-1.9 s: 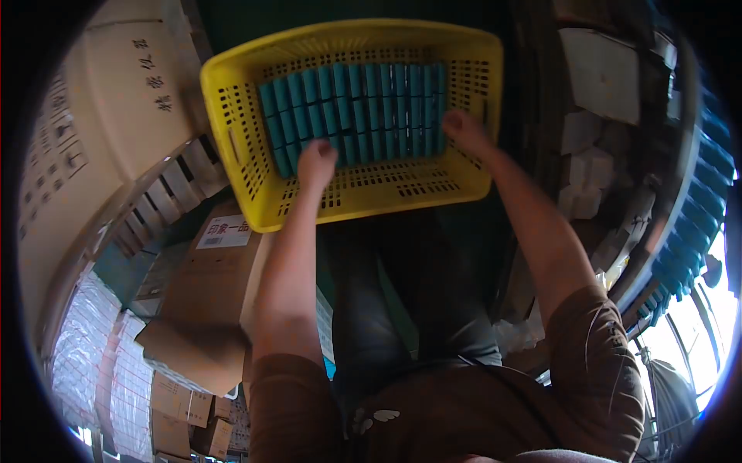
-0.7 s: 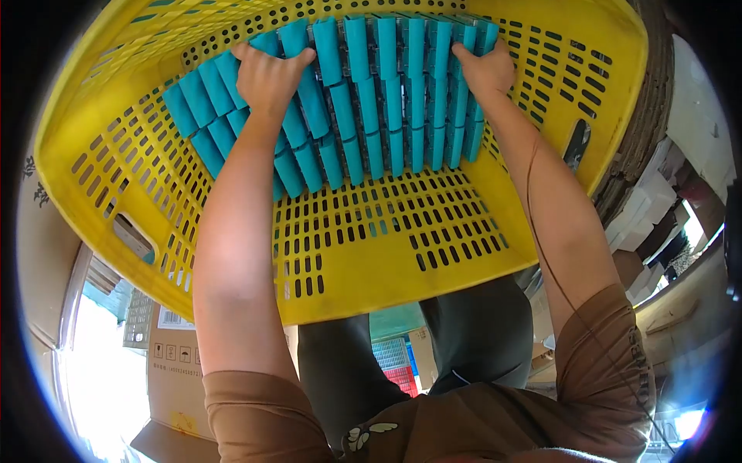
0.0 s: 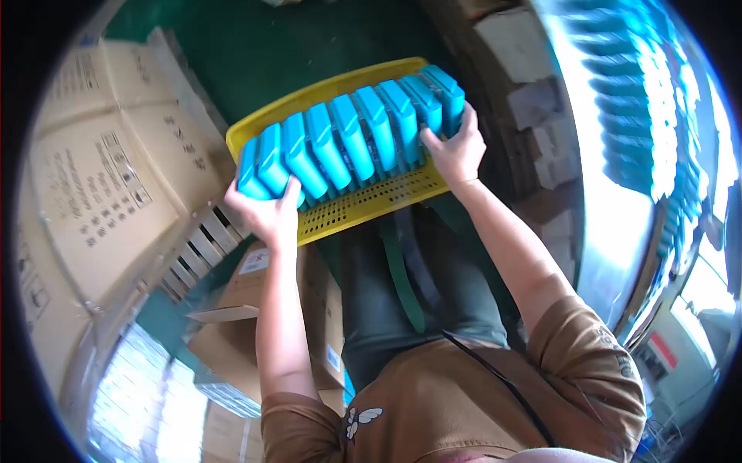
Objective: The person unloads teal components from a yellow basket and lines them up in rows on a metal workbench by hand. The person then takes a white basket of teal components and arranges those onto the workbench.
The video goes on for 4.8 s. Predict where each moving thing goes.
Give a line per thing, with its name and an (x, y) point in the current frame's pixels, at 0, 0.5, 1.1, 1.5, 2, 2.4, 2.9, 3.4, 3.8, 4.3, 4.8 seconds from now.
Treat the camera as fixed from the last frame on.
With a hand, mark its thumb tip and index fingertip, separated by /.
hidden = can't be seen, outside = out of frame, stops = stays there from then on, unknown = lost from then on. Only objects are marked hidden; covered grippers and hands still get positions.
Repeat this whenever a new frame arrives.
yellow plastic basket: (342, 156) (342, 156) (342, 156) (342, 156) (342, 156) (328, 171) (352, 209) (364, 211) stops
row of teal components: (348, 130) (602, 231) (635, 255) (639, 226) stops
row of teal components: (360, 145) (360, 145) (360, 145) (360, 145) (360, 145) (360, 145) (360, 145) (368, 193) (372, 190) (371, 190) (363, 204)
left hand: (293, 176)/(238, 176) (530, 277)/(490, 261) (634, 235)/(656, 212) (593, 251)/(612, 229) (377, 238)/(366, 222) (349, 213)/(350, 207) (379, 261)/(378, 254) (352, 201)/(332, 206) (354, 198)/(333, 202) (352, 197)/(329, 199) (336, 221)/(308, 223)
right hand: (425, 128)/(461, 99) (615, 260)/(640, 251) (611, 285)/(614, 298) (607, 278)/(617, 285) (553, 237)/(581, 210) (561, 235)/(580, 205) (425, 241)/(425, 224) (401, 183)/(416, 168) (398, 178)/(416, 167) (400, 179)/(416, 168) (401, 195)/(418, 178)

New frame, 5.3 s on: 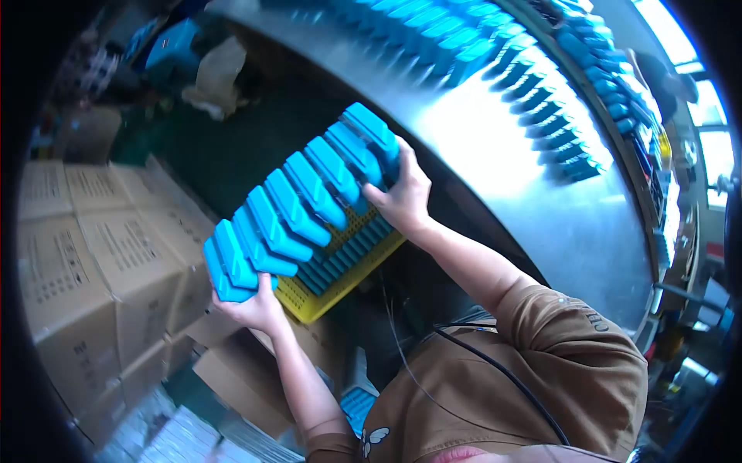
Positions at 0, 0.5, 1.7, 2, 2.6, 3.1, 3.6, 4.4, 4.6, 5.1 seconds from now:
yellow plastic basket: (336, 255) (336, 255) (336, 255) (336, 255) (336, 255) (336, 255) (336, 255) (367, 259) (382, 273) (393, 273)
row of teal components: (299, 203) (554, 162) (540, 143) stops
row of teal components: (345, 255) (345, 255) (345, 255) (345, 255) (345, 255) (345, 255) (345, 255) (345, 255) (345, 255) (406, 267)
left hand: (264, 260)/(219, 277) (523, 143)/(510, 103) (392, 283)/(375, 277) (410, 271)/(394, 265) (420, 295)/(407, 291) (413, 325)/(407, 326) (378, 287)/(360, 274) (402, 294)/(400, 288) (422, 302)/(418, 299) (397, 286)/(383, 290)
right hand: (373, 181)/(397, 136) (565, 209)/(588, 214) (549, 205)/(579, 200) (552, 207)/(585, 202) (531, 236)/(557, 206) (525, 228)/(548, 204) (526, 226)/(545, 204) (535, 220)/(546, 201) (538, 218)/(547, 202) (423, 255)/(427, 244)

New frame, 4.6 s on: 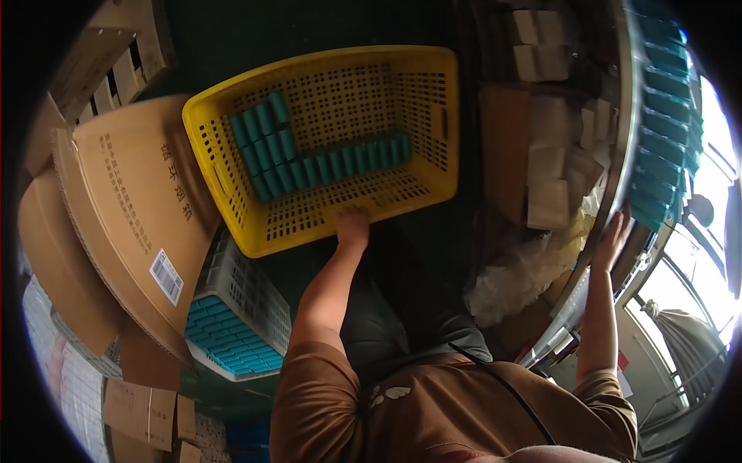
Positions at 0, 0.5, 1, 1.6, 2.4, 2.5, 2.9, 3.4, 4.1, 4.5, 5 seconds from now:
yellow plastic basket: (327, 145) (280, 77) stops
row of teal components: (348, 160) (355, 155) (357, 150) (355, 141) (373, 175) (406, 217) (599, 337) (589, 273) (601, 228) stops
left hand: (364, 219)/(358, 211) (329, 178)/(305, 173) (330, 167)/(302, 170) (329, 158)/(297, 165) (303, 221)/(253, 235) (301, 275)/(235, 289) outside (613, 263)/(651, 227) (595, 250)/(640, 216) (452, 261)/(456, 202) (347, 262)/(349, 227)
right hand: (618, 215)/(628, 204) (391, 153)/(402, 143) (389, 147)/(406, 141) (382, 129)/(400, 117) (435, 168)/(466, 135) (485, 215)/(528, 167) (613, 345)/(649, 313) (564, 328)/(565, 338) (623, 336)/(626, 329) (665, 355)/(663, 347) (596, 305)/(589, 295)

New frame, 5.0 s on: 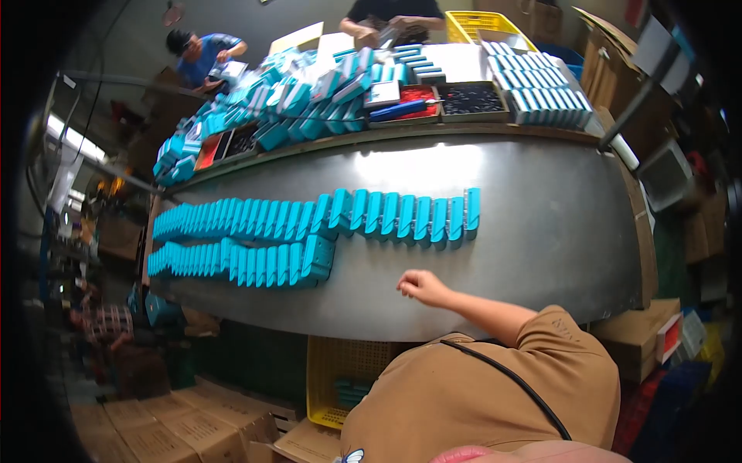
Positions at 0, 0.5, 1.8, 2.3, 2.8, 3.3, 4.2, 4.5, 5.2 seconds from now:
row of eight teal components: (391, 391) (391, 391) (355, 392) (349, 383) (367, 382) (368, 378) (355, 381) (326, 398) (388, 294)
left hand: (379, 401)/(371, 393) (395, 430)/(389, 426) (346, 399)/(340, 405) (343, 387)/(336, 396) (359, 389)/(352, 394) (359, 396)/(355, 405) (347, 399)/(340, 406) (319, 422)/(307, 429) (350, 331)/(316, 328)
right hand: (402, 285)/(401, 287) (376, 354)/(374, 346) (340, 389)/(333, 376) (342, 385)/(339, 372) (362, 373)/(359, 358) (362, 370)/(364, 355) (352, 372)/(350, 358) (327, 392)/(323, 371) (424, 305)/(439, 278)

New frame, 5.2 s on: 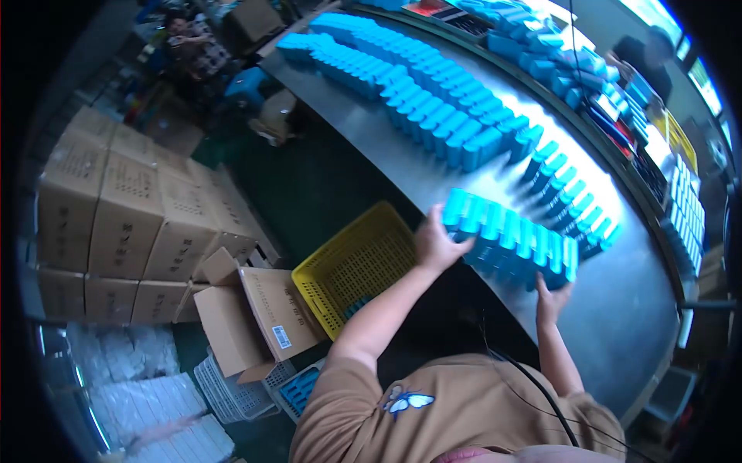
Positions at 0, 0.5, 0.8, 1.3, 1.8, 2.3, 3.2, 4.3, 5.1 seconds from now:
row of eight teal components: (510, 237) (538, 202) (541, 208) stops
row of four teal components: (357, 308) (357, 308) (357, 308) (357, 308) (357, 308) (358, 304) (337, 280) (608, 292) (620, 334)
left hand: (471, 236)/(444, 205) (497, 190)/(485, 152) (399, 300)/(391, 290) (365, 364)/(366, 366) (349, 313)/(345, 313) (358, 307)/(345, 310) (343, 296)/(315, 287) (593, 305)/(597, 273) (541, 372)/(525, 343)
right hand: (538, 273)/(563, 264) (553, 269)/(582, 255) (555, 281)/(564, 271) (434, 284)/(433, 283) (371, 291)/(376, 289) (357, 298)/(368, 293) (359, 291)/(370, 266) (588, 322)/(613, 313) (536, 382)/(534, 369)

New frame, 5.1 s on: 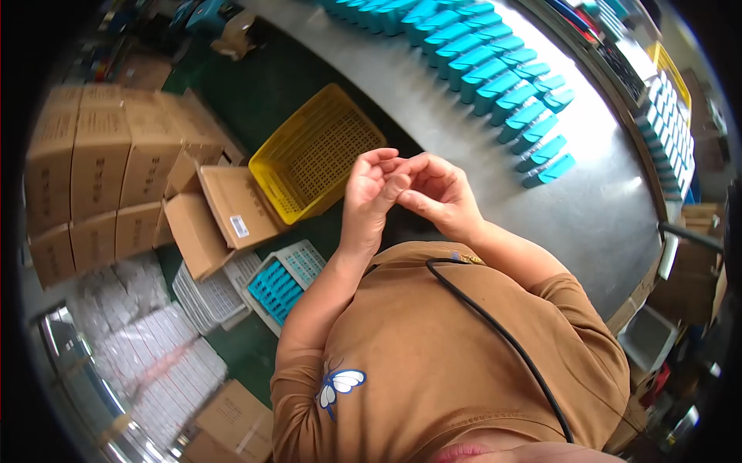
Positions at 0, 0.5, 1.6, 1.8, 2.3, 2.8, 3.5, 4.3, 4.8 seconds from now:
yellow plastic basket: (315, 153) (315, 153) (315, 153) (315, 153) (315, 153) (310, 179) (272, 274) stops
white basket of teal components: (284, 286) (284, 286) (284, 286) (284, 286) (284, 286) (284, 286) (296, 304) (297, 327) (294, 348)
left hand: (405, 177)/(394, 152) (326, 321)/(319, 315) (351, 373)/(354, 370) (381, 361)/(383, 357) (353, 366)/(354, 362) (359, 379)/(364, 378) (324, 349)/(330, 347) (326, 374)/(327, 369) (316, 400)/(316, 396)
right hand: (403, 195)/(399, 178) (363, 258)/(362, 249) (256, 228)/(264, 225) (228, 225)/(237, 222) (276, 234)/(282, 228) (305, 222)/(302, 211) (265, 265)/(260, 258) (261, 294)/(264, 288) (265, 300)/(267, 292)

